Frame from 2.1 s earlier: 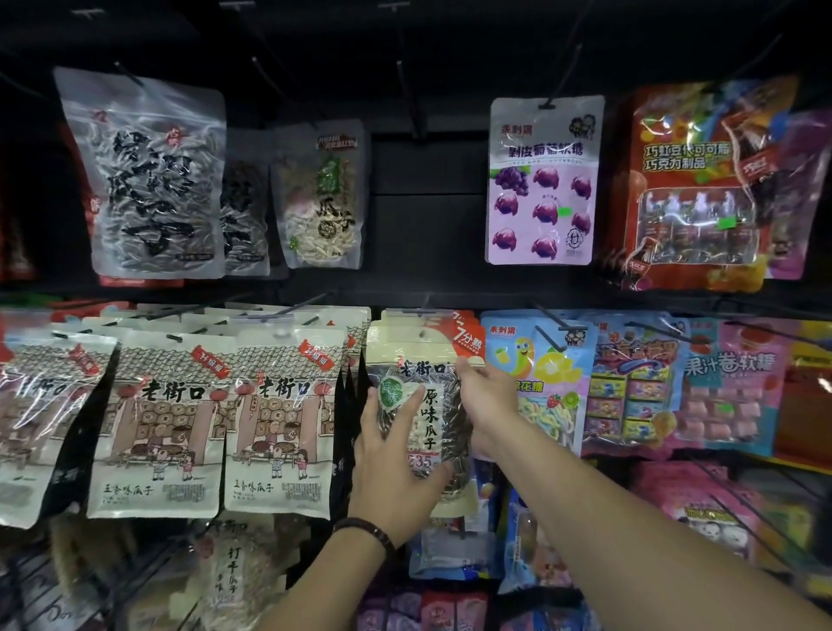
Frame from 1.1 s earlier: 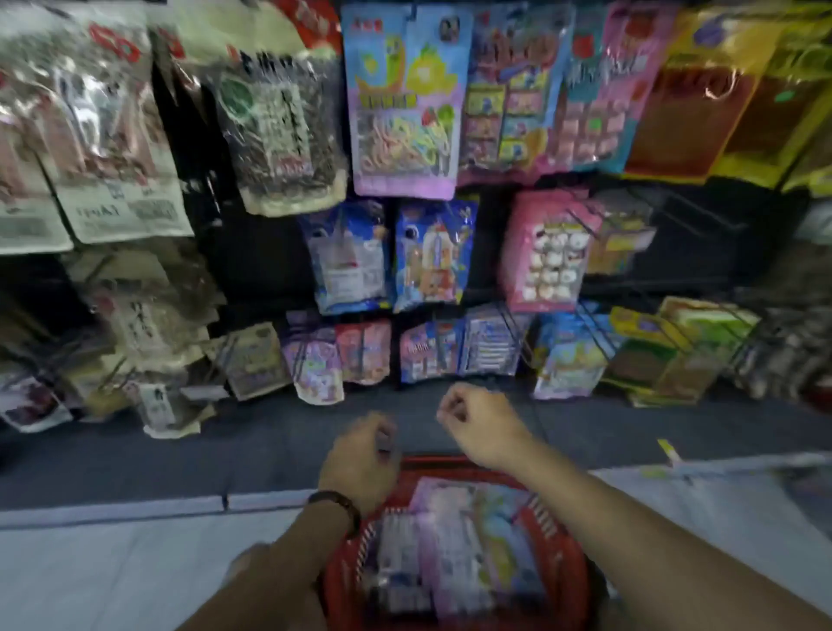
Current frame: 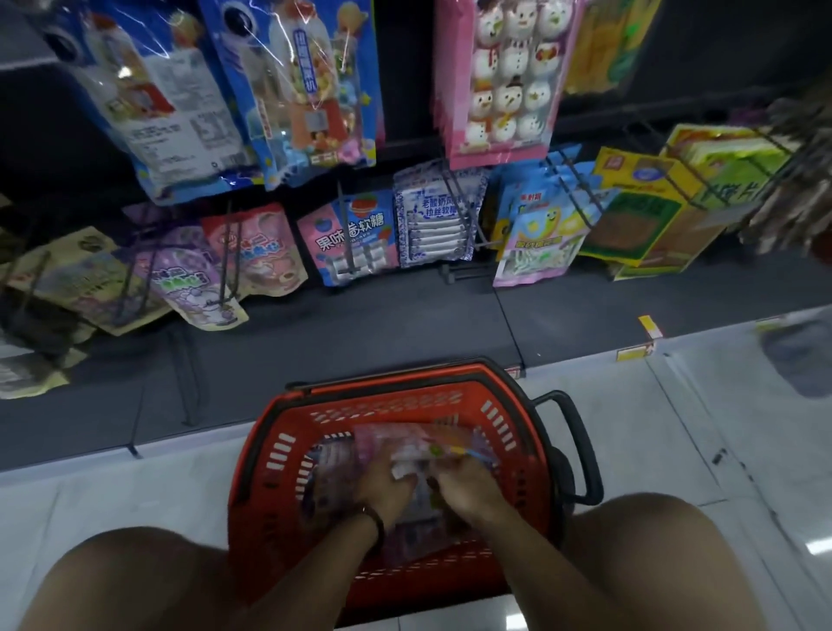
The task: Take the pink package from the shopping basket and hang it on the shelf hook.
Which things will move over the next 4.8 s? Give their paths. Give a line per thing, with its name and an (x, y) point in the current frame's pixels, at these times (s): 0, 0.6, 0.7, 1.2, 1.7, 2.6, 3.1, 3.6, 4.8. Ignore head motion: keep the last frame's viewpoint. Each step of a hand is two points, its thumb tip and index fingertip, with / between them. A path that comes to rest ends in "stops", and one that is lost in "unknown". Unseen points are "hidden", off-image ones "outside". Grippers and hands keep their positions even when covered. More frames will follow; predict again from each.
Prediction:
pink and blue marshmallow package: (422, 471) (443, 429) (445, 419) (360, 409) (145, 307) outside outside outside outside
left hand: (411, 477)/(405, 446) (420, 552)/(401, 496) (380, 522)/(344, 474) (284, 405)/(278, 386) (16, 232)/(85, 183) unknown
right hand: (429, 459)/(429, 476) (449, 448)/(445, 443) (449, 442)/(451, 428) (394, 389)/(388, 382) (153, 216)/(91, 219) unknown

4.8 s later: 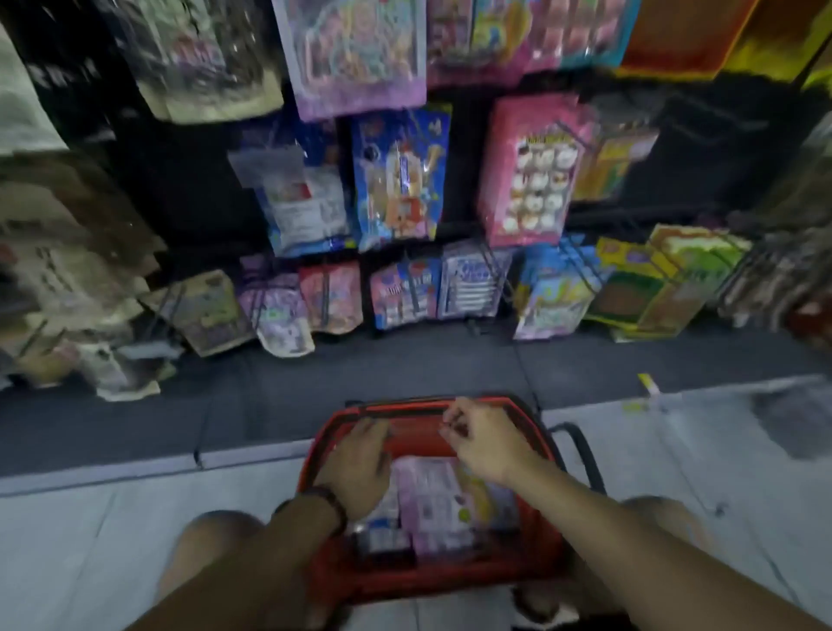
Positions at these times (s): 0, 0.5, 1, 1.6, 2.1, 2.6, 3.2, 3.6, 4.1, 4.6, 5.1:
pink and blue marshmallow package: (452, 501) (451, 485) (455, 478) (457, 463) (449, 447) (435, 361) (431, 281) (389, 157) (369, 23) (374, 47) (357, 25)
left hand: (382, 460)/(392, 440) (405, 506)/(393, 519) (424, 494)/(417, 501) (446, 500)/(450, 482) (410, 467)/(407, 459) (474, 411)/(428, 364) (387, 246)/(397, 229) (313, 20)/(328, 33) outside outside outside
right hand: (446, 433)/(449, 430) (467, 526)/(464, 514) (453, 496)/(459, 507) (456, 466)/(459, 484) (472, 456)/(466, 443) (440, 393)/(443, 362) (511, 190)/(501, 183) outside/(451, 26) outside outside outside

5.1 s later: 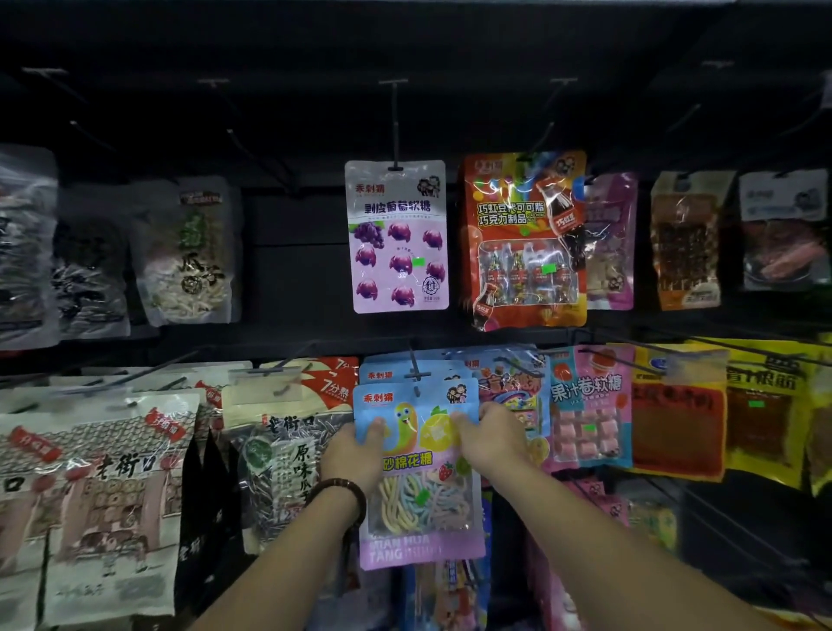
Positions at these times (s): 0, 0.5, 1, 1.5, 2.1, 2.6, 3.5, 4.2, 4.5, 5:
pink and blue marshmallow package: outside outside outside outside outside outside outside outside outside (441, 527)
left hand: (380, 413)/(380, 432) outside/(379, 597) outside outside outside outside outside outside (420, 630)/(416, 597) (381, 444)/(393, 450)
right hand: (457, 409)/(470, 423) outside/(503, 617) outside outside outside outside outside outside (525, 585)/(519, 575) (477, 428)/(481, 464)

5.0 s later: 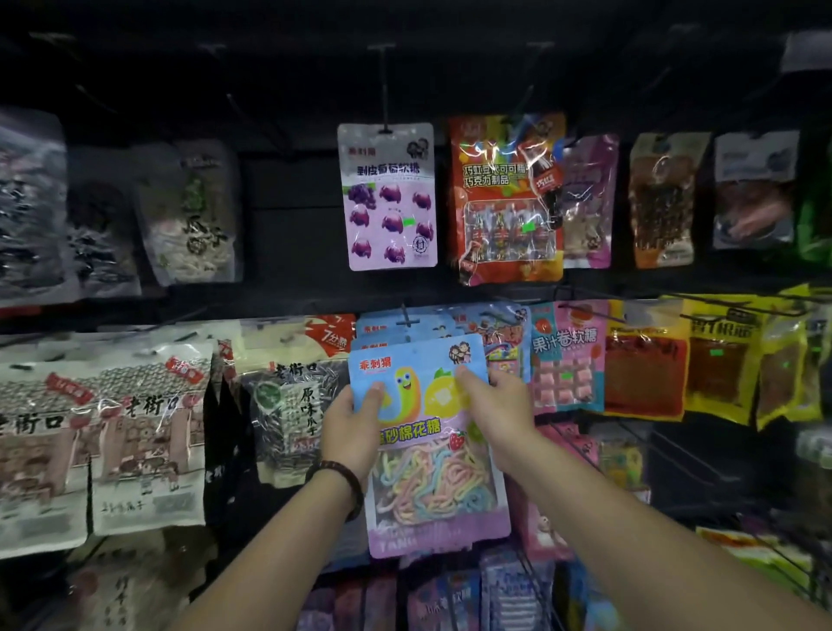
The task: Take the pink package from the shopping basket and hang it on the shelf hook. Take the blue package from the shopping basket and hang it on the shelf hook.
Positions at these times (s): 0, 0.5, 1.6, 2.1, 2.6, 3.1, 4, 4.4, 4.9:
pink and blue marshmallow package: (429, 445) (422, 426) (413, 405) stops
blue candy machine package: outside outside outside outside outside outside outside outside (463, 585)
left hand: (377, 381)/(388, 386) (373, 366)/(383, 374) outside outside outside outside outside outside (433, 564)/(432, 554)
right hand: (461, 367)/(465, 397) (450, 349)/(453, 370) outside outside outside outside outside outside (488, 524)/(484, 538)

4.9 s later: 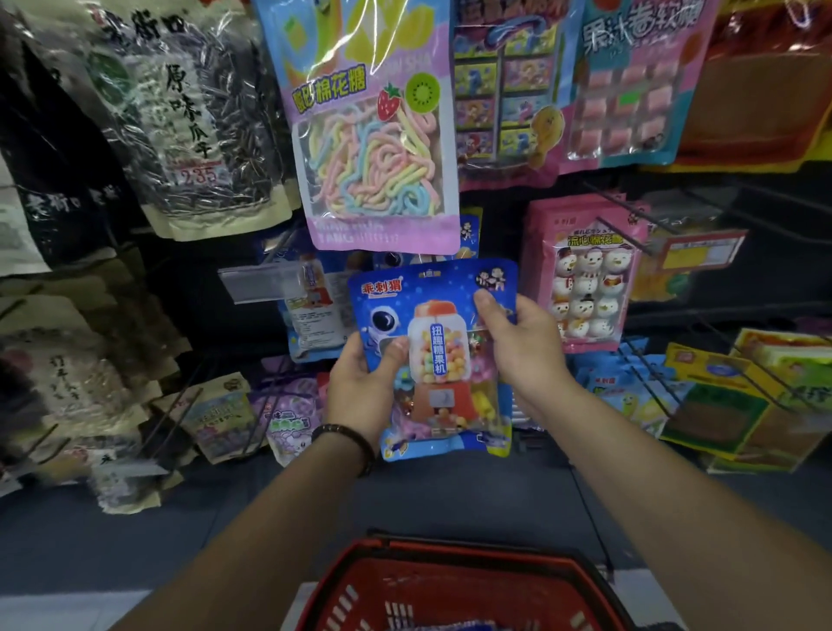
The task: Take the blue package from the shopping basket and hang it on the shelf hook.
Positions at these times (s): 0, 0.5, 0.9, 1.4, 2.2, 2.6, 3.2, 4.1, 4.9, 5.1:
blue candy machine package: (438, 360) (444, 339) (437, 310) (435, 337) stops
blue candy machine package: outside outside outside outside outside outside outside (441, 565) (442, 525) (445, 471)
left hand: (400, 338)/(400, 328) (427, 344)/(405, 328) (421, 325)/(384, 315) (414, 433)/(392, 411) outside outside outside/(408, 601) outside/(445, 565) (420, 566)/(412, 527) (422, 512)/(415, 482)
right hand: (480, 291)/(472, 308) (486, 272)/(480, 299) (470, 286)/(474, 307) (482, 441)/(491, 435) outside outside (504, 587)/(501, 603) (442, 565)/(445, 570) (484, 555)/(484, 511) (483, 494)/(479, 460)

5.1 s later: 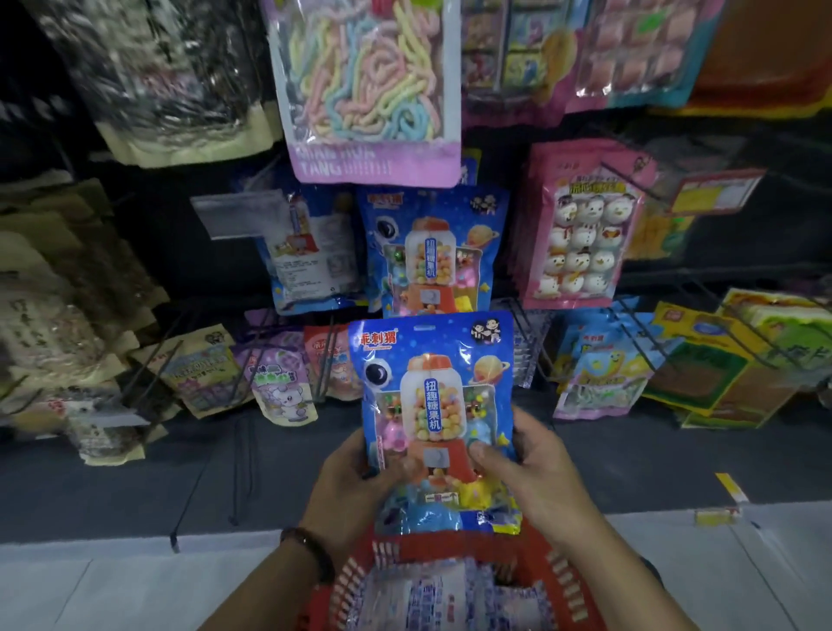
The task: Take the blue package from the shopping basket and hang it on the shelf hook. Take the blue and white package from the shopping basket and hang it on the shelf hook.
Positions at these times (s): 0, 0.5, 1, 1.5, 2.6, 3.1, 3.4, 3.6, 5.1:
blue candy machine package: (438, 419) (447, 312) (439, 296) (435, 272) (422, 327) stops
blue and white candy package: (416, 599) (416, 599) (416, 599) (416, 599) (416, 599) (415, 575) (412, 564) (418, 562) (577, 515)
left hand: (412, 461)/(406, 433) (418, 360)/(414, 334) (411, 340)/(407, 324) (413, 308)/(402, 300) (422, 605)/(428, 599) (429, 606)/(422, 574) (417, 615)/(412, 570) outside/(414, 562) (477, 526)/(474, 503)
right hand: (474, 445)/(471, 412) (484, 368)/(481, 342) (480, 351)/(473, 330) (484, 354)/(501, 326) (484, 604)/(498, 627) outside (428, 601)/(438, 608) (451, 571)/(446, 570) (541, 465)/(540, 469)

